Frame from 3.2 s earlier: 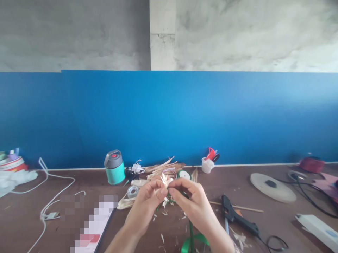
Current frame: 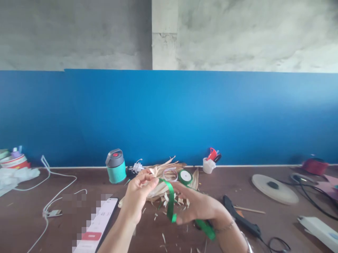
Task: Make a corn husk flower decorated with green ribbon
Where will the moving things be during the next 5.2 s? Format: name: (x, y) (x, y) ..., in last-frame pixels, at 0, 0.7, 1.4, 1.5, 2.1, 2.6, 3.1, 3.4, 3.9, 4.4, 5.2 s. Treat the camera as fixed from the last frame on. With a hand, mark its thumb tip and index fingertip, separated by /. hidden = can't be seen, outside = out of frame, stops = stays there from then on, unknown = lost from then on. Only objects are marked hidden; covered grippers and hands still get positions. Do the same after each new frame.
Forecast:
corn husk flower: (154, 173) (166, 187) (166, 190) (167, 189) (167, 183) (169, 186) (170, 189) (170, 189) (171, 186) (170, 184) (169, 188)
green satin ribbon: (171, 207) (184, 234) (184, 231) (184, 230) (184, 231) (184, 228) (186, 231) (184, 230) (183, 229) (181, 226) (189, 236)
left hand: (158, 178)/(154, 184) (170, 193)/(165, 198) (167, 193)/(164, 203) (167, 191)/(165, 201) (169, 188)/(170, 195) (172, 197)/(167, 200) (172, 200)/(166, 201) (170, 197)/(166, 199) (171, 195)/(166, 199) (170, 190)/(168, 192) (172, 192)/(167, 199)

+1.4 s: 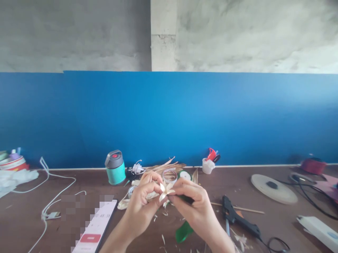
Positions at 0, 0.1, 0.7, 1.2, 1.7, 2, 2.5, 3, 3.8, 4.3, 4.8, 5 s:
corn husk flower: (166, 191) (166, 190) (166, 184) (169, 187) (169, 190) (170, 190) (170, 187) (170, 185) (168, 189) (166, 193) (163, 185) (163, 184)
green satin ribbon: (184, 231) (184, 231) (184, 232) (184, 228) (185, 232) (184, 230) (182, 230) (180, 227) (188, 237) (190, 234) (191, 230) (188, 230)
left hand: (166, 194)/(163, 204) (167, 192)/(164, 202) (168, 189)/(170, 196) (172, 197)/(167, 200) (172, 200)/(166, 201) (170, 198)/(166, 200) (170, 195)/(166, 200) (169, 191)/(167, 193) (171, 193)/(166, 200) (174, 201)/(166, 203) (172, 191)/(170, 197) (169, 188)/(167, 195)
right hand: (171, 194)/(167, 200) (171, 192)/(168, 199) (174, 190)/(172, 193) (174, 194)/(172, 197) (176, 196)/(175, 200) (175, 196)/(174, 200) (170, 194)/(170, 197) (172, 192)/(172, 197) (171, 197)/(172, 198) (170, 200)/(171, 204) (171, 193)/(171, 196) (171, 192)/(171, 197)

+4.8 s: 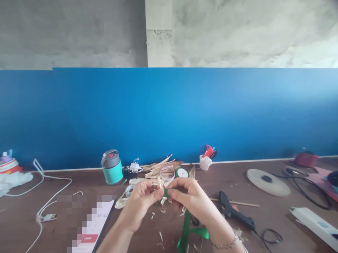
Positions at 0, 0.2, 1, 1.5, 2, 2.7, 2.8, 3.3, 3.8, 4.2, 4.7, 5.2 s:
corn husk flower: (158, 183) (159, 182) (152, 179) (151, 176) (153, 177) (156, 183) (156, 184) (160, 185) (160, 185) (151, 179) (151, 174) (148, 172)
green satin ribbon: (186, 226) (184, 226) (190, 224) (190, 222) (186, 219) (187, 225) (187, 226) (190, 233) (187, 228) (174, 221) (166, 221) (166, 216)
left hand: (168, 189)/(166, 195) (165, 186)/(163, 193) (157, 182)/(156, 189) (156, 178)/(153, 186) (157, 180)/(154, 187) (162, 186)/(157, 195) (161, 186)/(156, 195) (165, 189)/(162, 196) (160, 188)/(160, 194) (150, 182)/(151, 186) (150, 178)/(150, 180) (152, 174)/(152, 178)
right hand: (167, 191)/(168, 194) (168, 189)/(168, 194) (173, 189)/(175, 203) (171, 185)/(167, 186) (172, 182)/(176, 185) (178, 207)/(180, 202) (178, 206)/(181, 201) (185, 214)/(185, 212) (181, 195)/(180, 195) (180, 183)/(179, 191) (169, 202)/(169, 186) (165, 197)/(163, 189)

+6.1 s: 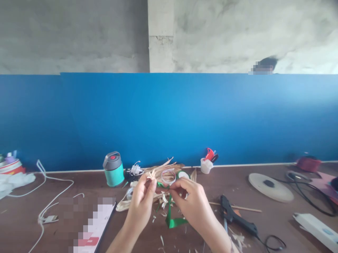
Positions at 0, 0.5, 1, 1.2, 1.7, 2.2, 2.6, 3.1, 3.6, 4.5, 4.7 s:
corn husk flower: (152, 176) (151, 176) (148, 175) (149, 175) (147, 184) (160, 183) (160, 185) (160, 184) (164, 184) (165, 187) (165, 187)
green satin ribbon: (170, 216) (180, 233) (171, 216) (169, 226) (171, 216) (173, 224) (192, 235) (177, 223) (179, 221) (183, 236) (192, 233)
left hand: (158, 179)/(159, 182) (157, 179)/(155, 181) (155, 177)/(155, 179) (156, 177)/(153, 178) (153, 186)/(149, 188) (164, 186)/(163, 193) (165, 188)/(161, 197) (164, 187)/(161, 195) (162, 186)/(163, 193) (168, 191)/(165, 200) (170, 191)/(166, 199)
right hand: (173, 190)/(171, 194) (172, 194)/(168, 198) (174, 189)/(171, 192) (174, 191)/(172, 194) (182, 181)/(181, 182) (168, 197)/(164, 192) (167, 191)/(168, 199) (165, 191)/(166, 200) (166, 192)/(167, 202) (168, 195)/(170, 202) (171, 197)/(172, 201)

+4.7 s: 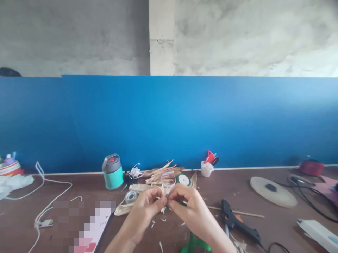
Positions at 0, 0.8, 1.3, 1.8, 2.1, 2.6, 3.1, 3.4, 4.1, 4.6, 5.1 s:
corn husk flower: (164, 191) (160, 188) (160, 185) (160, 185) (161, 185) (161, 185) (163, 187) (162, 185) (169, 180) (167, 182) (167, 184)
green satin ribbon: (192, 240) (182, 236) (178, 235) (179, 234) (178, 233) (179, 233) (180, 232) (178, 228) (175, 221) (171, 224) (177, 231)
left hand: (169, 195)/(165, 204) (165, 190)/(163, 200) (164, 188)/(163, 196) (161, 188)/(163, 195) (162, 188)/(163, 197) (162, 188)/(163, 193) (163, 190)/(164, 191) (164, 188)/(166, 191) (169, 193)/(166, 192) (162, 194)/(164, 195) (166, 193)/(165, 199)
right hand: (170, 201)/(171, 205) (165, 195)/(167, 207) (164, 192)/(166, 203) (162, 194)/(165, 204) (161, 193)/(167, 204) (163, 195)/(166, 204) (164, 195)/(167, 201) (163, 192)/(167, 199) (168, 187)/(169, 192) (164, 187)/(167, 193) (166, 189)/(171, 196)

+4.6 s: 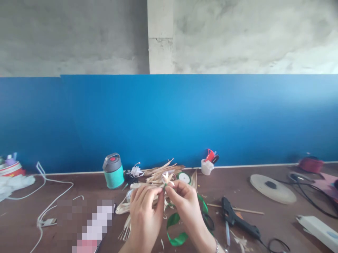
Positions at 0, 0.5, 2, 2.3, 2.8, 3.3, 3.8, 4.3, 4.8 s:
corn husk flower: (167, 181) (168, 182) (162, 188) (161, 186) (160, 187) (161, 185) (163, 187) (163, 187) (168, 178)
green satin ribbon: (172, 222) (178, 229) (186, 239) (179, 232) (180, 235) (181, 233) (184, 231) (180, 230) (176, 222)
right hand: (165, 186)/(168, 192) (166, 187)/(171, 194) (165, 196)/(167, 204) (163, 194)/(165, 201) (161, 195)/(164, 202) (165, 195)/(166, 201) (166, 198)/(169, 202) (163, 196)/(167, 202) (168, 187)/(169, 193)

